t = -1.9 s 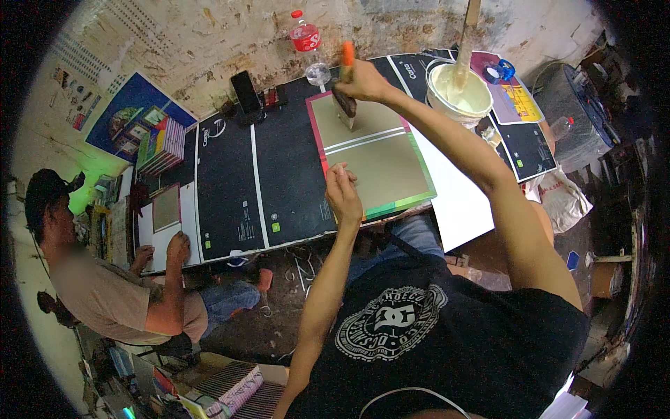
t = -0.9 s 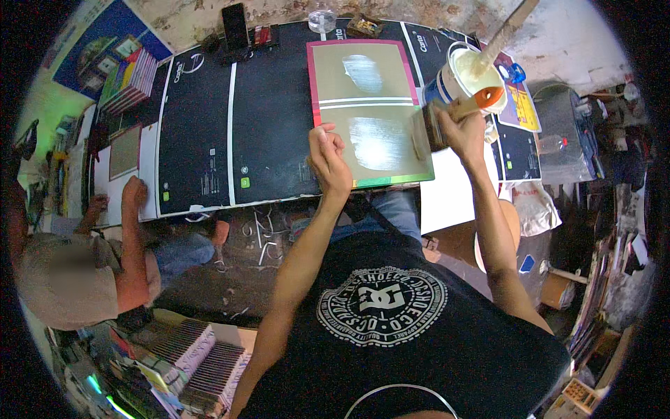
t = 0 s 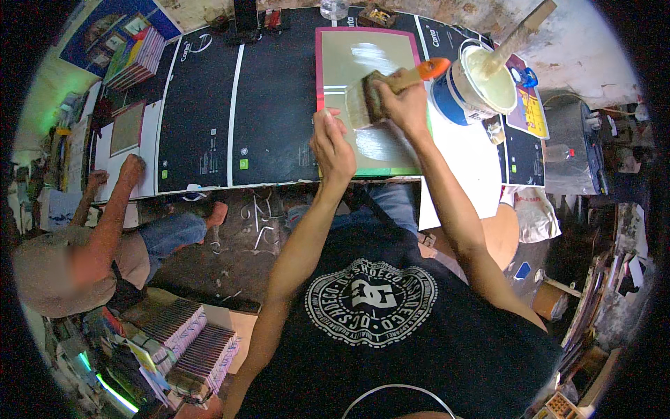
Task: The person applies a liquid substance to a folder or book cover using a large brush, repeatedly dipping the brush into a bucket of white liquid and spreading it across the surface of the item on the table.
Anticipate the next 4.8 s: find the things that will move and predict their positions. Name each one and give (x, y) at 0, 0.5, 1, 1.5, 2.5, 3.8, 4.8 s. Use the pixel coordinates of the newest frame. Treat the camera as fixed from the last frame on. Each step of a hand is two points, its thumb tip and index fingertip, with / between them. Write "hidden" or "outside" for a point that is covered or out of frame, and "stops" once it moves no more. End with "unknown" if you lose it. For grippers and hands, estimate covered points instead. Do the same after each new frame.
wide brush with orange-tipped handle: (387, 88) (400, 109) (485, 147) (464, 79) (416, 9) (318, 9) (422, 12)
left hand: (326, 114)/(338, 113) (307, 119)/(330, 112) (311, 116)/(335, 114) (316, 116)/(339, 118) (323, 124)/(341, 132) (330, 125)/(346, 135) (326, 117)/(343, 128)
right hand: (379, 85)/(389, 86) (391, 101)/(401, 102) (477, 133)/(483, 137) (449, 69)/(456, 69) (414, 11)/(415, 4) (320, 20)/(314, 11) (408, 16)/(418, 16)

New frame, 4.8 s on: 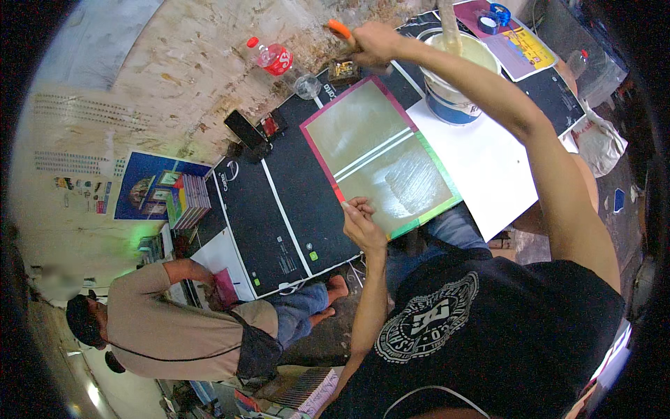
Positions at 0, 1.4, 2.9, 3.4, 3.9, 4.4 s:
wide brush with orange-tipped handle: (361, 49) (585, 184) (399, 178) (491, 154) (398, 111) (389, 88)
left hand: (343, 206)/(366, 201) (445, 117)/(433, 114) (326, 217)/(356, 202) (335, 211)/(363, 199) (348, 200)/(367, 199) (349, 205)/(370, 205)
right hand: (354, 63)/(362, 54) (592, 181)/(588, 170) (392, 176)/(398, 151) (480, 147)/(492, 122) (390, 111)/(388, 88) (377, 93)/(378, 79)

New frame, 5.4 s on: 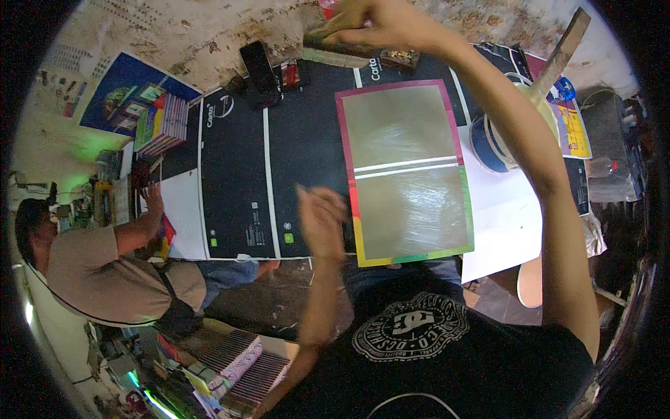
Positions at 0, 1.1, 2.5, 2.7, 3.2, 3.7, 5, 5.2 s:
wide brush with orange-tipped handle: (343, 38) (333, 194) (381, 204) (365, 247) (368, 278) (400, 295) (358, 226) (365, 265)
left hand: (296, 187)/(330, 194) (422, 71)/(409, 70) (413, 75)/(389, 91) (415, 79)/(390, 91) (419, 79)/(392, 91) (416, 72)/(387, 93) (419, 81)/(387, 90) (417, 74)/(393, 83)
right hand: (347, 42)/(341, 29) (349, 189)/(326, 169) (391, 224)/(375, 203) (374, 257)/(360, 241) (375, 278)/(359, 264) (405, 293)/(387, 280) (371, 239)/(353, 222) (374, 265)/(355, 253)

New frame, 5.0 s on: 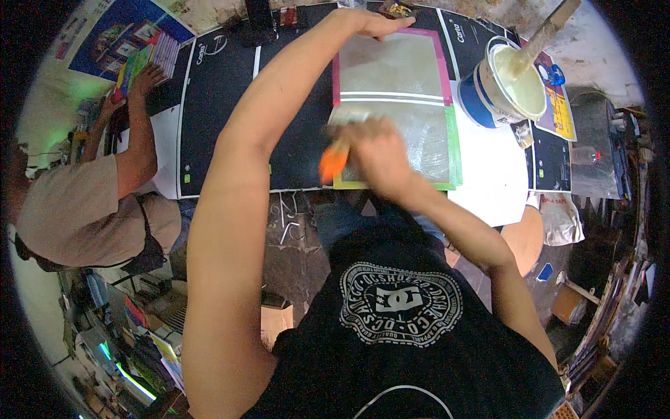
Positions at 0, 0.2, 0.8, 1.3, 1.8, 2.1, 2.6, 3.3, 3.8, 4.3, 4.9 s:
wide brush with orange-tipped handle: (345, 138) (351, 179) (404, 208) (418, 176) (458, 107) (410, 80) (439, 128) (509, 183) (403, 35) (464, 66) (406, 12)
left hand: (414, 27)/(382, 37) (414, 20)/(388, 32) (377, 33)/(365, 35) (337, 191)/(338, 178) (366, 173)/(346, 138) (368, 174)/(347, 139) (362, 173)/(344, 139) (346, 150)/(340, 138) (360, 133)/(337, 94) (362, 136)/(338, 98) (370, 141)/(343, 102)
right hand: (357, 154)/(340, 133) (360, 180)/(340, 163) (401, 212)/(403, 202) (420, 175)/(430, 174) (450, 98)/(457, 103) (405, 72)/(415, 85) (433, 123)/(444, 129) (504, 174)/(507, 179) (394, 33)/(403, 38) (458, 64)/(464, 59) (405, 24)/(399, 14)

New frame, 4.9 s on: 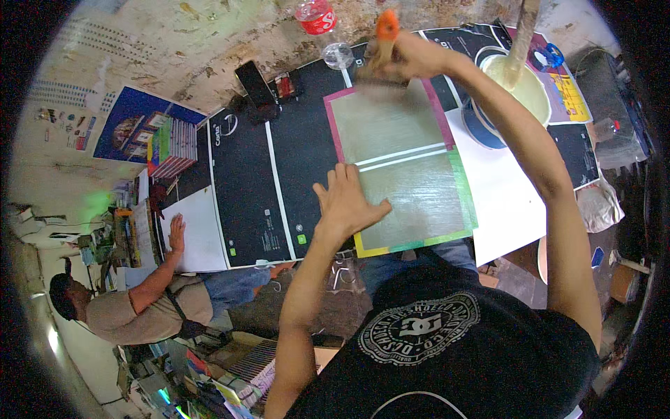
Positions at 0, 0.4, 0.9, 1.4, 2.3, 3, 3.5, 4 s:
wide brush with orange-tipped handle: (384, 61) (336, 78) (400, 118) (578, 228) (555, 250) (606, 221) (533, 71) (518, 77)
book cover with pink, green and yellow border: (402, 158) (402, 158) (394, 157) (388, 155) (384, 165) (283, 204) (188, 250) (188, 250)
left hand: (384, 205)/(352, 171) (385, 204)/(352, 174) (340, 156)/(328, 153) (330, 161)/(328, 158) (326, 168)/(324, 169) (222, 202)/(220, 196) (262, 291)/(262, 289) (287, 217)/(293, 209)
right hand: (387, 75)/(379, 64) (335, 83)/(331, 72) (393, 117)/(404, 116) (582, 220)/(578, 214) (558, 248)/(567, 234) (609, 224)/(610, 212) (535, 68)/(537, 64) (509, 75)/(515, 77)

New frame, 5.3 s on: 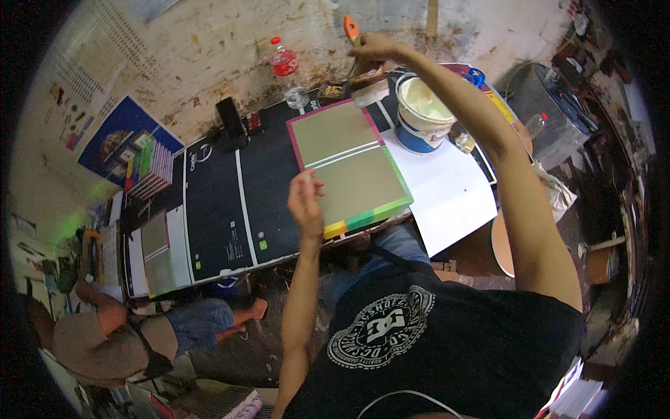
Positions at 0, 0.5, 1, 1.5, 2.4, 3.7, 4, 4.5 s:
wide brush with orange-tipped handle: (363, 65) (380, 116) (430, 98) (393, 163) (365, 127) (441, 169) (413, 154) (391, 136)
left hand: (305, 182)/(312, 173) (321, 179)/(330, 175) (301, 179)/(316, 174) (287, 194)/(307, 184) (312, 179)/(320, 178) (282, 202)/(301, 186) (289, 194)/(307, 182) (283, 197)/(303, 185)
right hand: (349, 53)/(360, 55) (375, 106)/(379, 110) (436, 82)/(430, 87) (396, 155)/(394, 157) (353, 125)/(363, 123) (428, 164)/(438, 163) (397, 151)/(405, 145) (382, 142)/(387, 130)

